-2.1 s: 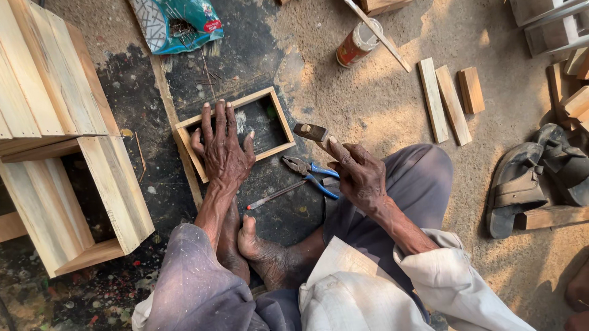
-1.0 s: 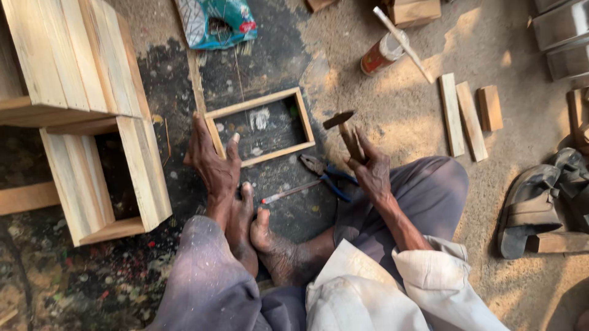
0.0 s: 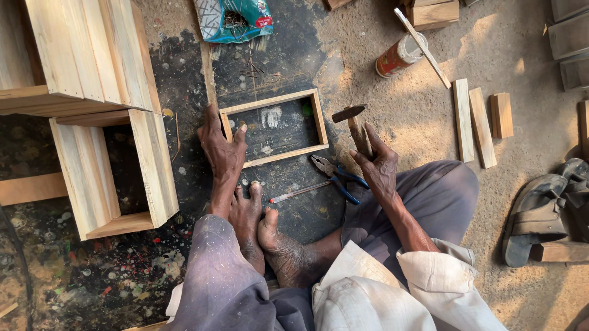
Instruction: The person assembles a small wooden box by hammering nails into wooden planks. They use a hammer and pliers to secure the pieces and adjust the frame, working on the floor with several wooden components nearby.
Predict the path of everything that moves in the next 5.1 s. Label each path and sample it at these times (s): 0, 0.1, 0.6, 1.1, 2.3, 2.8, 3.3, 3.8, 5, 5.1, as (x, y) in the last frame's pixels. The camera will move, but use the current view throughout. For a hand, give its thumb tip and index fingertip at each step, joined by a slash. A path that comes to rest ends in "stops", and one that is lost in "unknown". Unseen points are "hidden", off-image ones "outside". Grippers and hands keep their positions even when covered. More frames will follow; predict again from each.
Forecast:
small rectangular wooden frame: (272, 129) (273, 129) (270, 128) (278, 141) (280, 135) (264, 126) (268, 130) (266, 130) (249, 125) (254, 129)
wooden-handled hammer: (359, 137) (359, 137) (371, 132) (386, 142) (371, 135) (362, 141) (359, 130) (334, 99) (382, 150) (382, 150)
left hand: (244, 130)/(213, 103) (246, 124)/(225, 96) (261, 110)/(262, 106) (275, 128)/(270, 133) (277, 126)/(272, 132) (260, 111)/(255, 96) (289, 139)/(264, 107) (283, 136)/(263, 104) (221, 164)/(209, 149) (218, 165)/(212, 154)
right hand: (352, 151)/(368, 123) (350, 151)/(367, 124) (358, 151)/(379, 125) (375, 162)/(392, 137) (370, 158)/(377, 131) (352, 157)/(366, 134) (352, 154)/(365, 124) (330, 122)/(330, 98) (298, 145)/(297, 131) (302, 143)/(303, 131)

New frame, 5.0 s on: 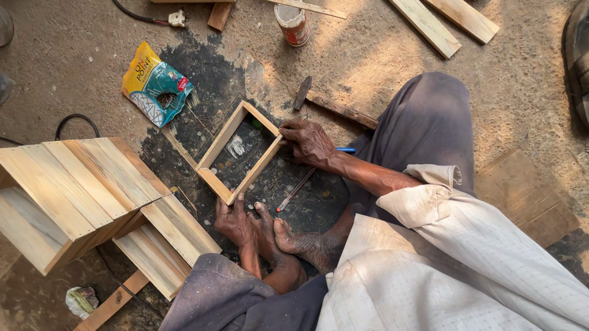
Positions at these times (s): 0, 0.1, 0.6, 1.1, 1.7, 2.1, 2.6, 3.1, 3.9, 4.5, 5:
small rectangular wooden frame: (240, 153) (242, 154) (247, 157) (252, 151) (249, 142) (240, 137) (246, 134) (261, 154) (270, 150) (260, 159) (250, 160)
left hand: (240, 195)/(226, 188) (236, 198)/(228, 192) (222, 197)/(230, 203) (225, 191)/(232, 199) (216, 182)/(205, 173) (218, 172)/(207, 167) (227, 171)/(221, 167) (214, 183)/(215, 177) (218, 175)/(230, 170) (242, 194)/(223, 191) (239, 187)/(212, 185)
right hand: (289, 141)/(281, 131) (287, 140)/(280, 129) (278, 133)/(280, 126) (282, 123)/(285, 119) (291, 108)/(293, 111) (301, 109)/(302, 102) (293, 127)/(278, 95) (297, 137)/(277, 119) (301, 122)/(279, 108) (306, 131)/(274, 121) (295, 135)/(272, 120)

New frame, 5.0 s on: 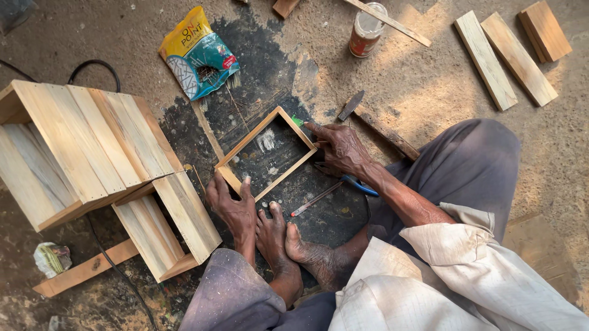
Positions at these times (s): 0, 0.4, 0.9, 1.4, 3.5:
small rectangular wooden frame: (266, 154) (267, 149) (166, 239) (152, 232) (163, 213)
left hand: (250, 180)/(223, 170) (281, 177)/(276, 172) (209, 234)/(203, 235) (181, 225)/(171, 231) (263, 205)/(244, 204)
right hand: (322, 143)/(304, 122) (328, 133)/(313, 112) (326, 131)/(316, 111) (326, 131)/(314, 112) (289, 191)/(275, 167)

